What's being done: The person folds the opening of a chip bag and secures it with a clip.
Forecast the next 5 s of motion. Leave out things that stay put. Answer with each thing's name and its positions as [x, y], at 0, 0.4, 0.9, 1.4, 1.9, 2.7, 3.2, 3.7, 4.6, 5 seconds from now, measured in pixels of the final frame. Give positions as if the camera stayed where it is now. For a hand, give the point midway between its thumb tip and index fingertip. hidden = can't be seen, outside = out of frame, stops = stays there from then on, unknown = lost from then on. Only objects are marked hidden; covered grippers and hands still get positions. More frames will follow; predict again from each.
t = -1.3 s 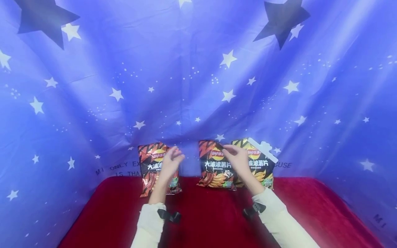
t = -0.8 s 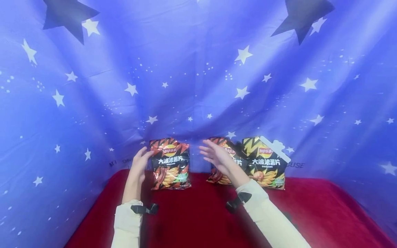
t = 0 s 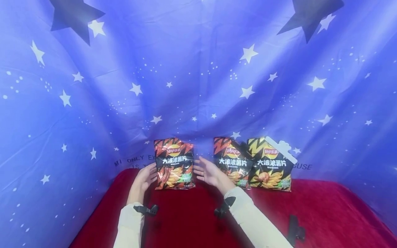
red and black chip bag: [174, 164] [175, 164] [174, 162] [189, 146] [226, 147] [230, 170] [227, 175] [225, 178] stops
left hand: [161, 165] [163, 167] [163, 163] [176, 147] [209, 149] [214, 171] [209, 176] [207, 172] [208, 170] [214, 151]
right hand: [202, 160] [198, 165] [198, 166] [214, 151] [251, 156] [256, 177] [255, 184] [254, 187] [251, 171] [250, 171]

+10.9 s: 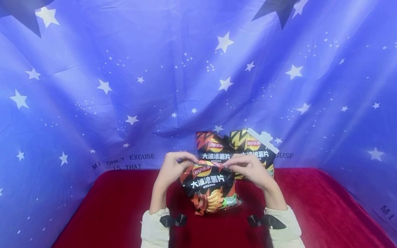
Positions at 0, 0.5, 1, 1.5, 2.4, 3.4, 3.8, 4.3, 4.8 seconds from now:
left hand: [199, 163] [197, 164] [199, 163] [205, 160] [206, 163] [211, 166] [211, 166] [209, 165] [204, 166]

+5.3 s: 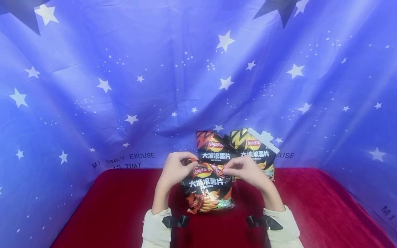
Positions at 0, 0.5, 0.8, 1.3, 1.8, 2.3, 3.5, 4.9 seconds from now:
red and black chip bag: [207, 186] [194, 181] [188, 178] [181, 176] [188, 179] [196, 182] stops
black bag clip: hidden hidden hidden [275, 221] [275, 221] [275, 221] [272, 218] [233, 154]
left hand: [203, 162] [190, 160] [182, 159] [173, 158] [183, 159] [194, 161] [194, 161] [197, 161]
right hand: [229, 172] [230, 168] [232, 165] [253, 157] [272, 180] [286, 210] [279, 214] [245, 156]

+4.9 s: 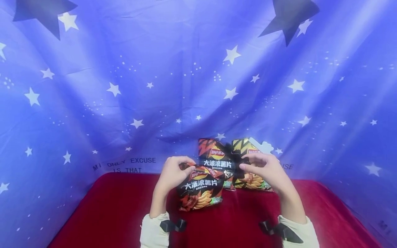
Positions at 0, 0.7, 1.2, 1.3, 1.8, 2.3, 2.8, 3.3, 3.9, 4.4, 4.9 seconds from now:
black bag clip: [236, 161] [232, 162] [229, 165] [227, 164] [223, 163] [222, 165] [219, 165] [217, 166] [215, 168] stops
left hand: [200, 167] [204, 168] [205, 168] [205, 168] [207, 169] stops
right hand: [247, 164] [241, 160] [239, 163] [238, 163] [235, 162] [235, 163] [233, 164] [230, 166] [229, 167] stops

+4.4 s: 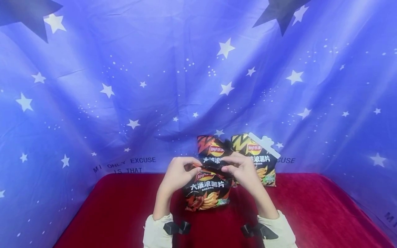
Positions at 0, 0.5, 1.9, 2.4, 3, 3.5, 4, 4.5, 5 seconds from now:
right hand: [227, 164] [225, 165] [225, 165] [223, 166] [221, 167] [219, 167] [225, 171] [228, 175] [229, 179]

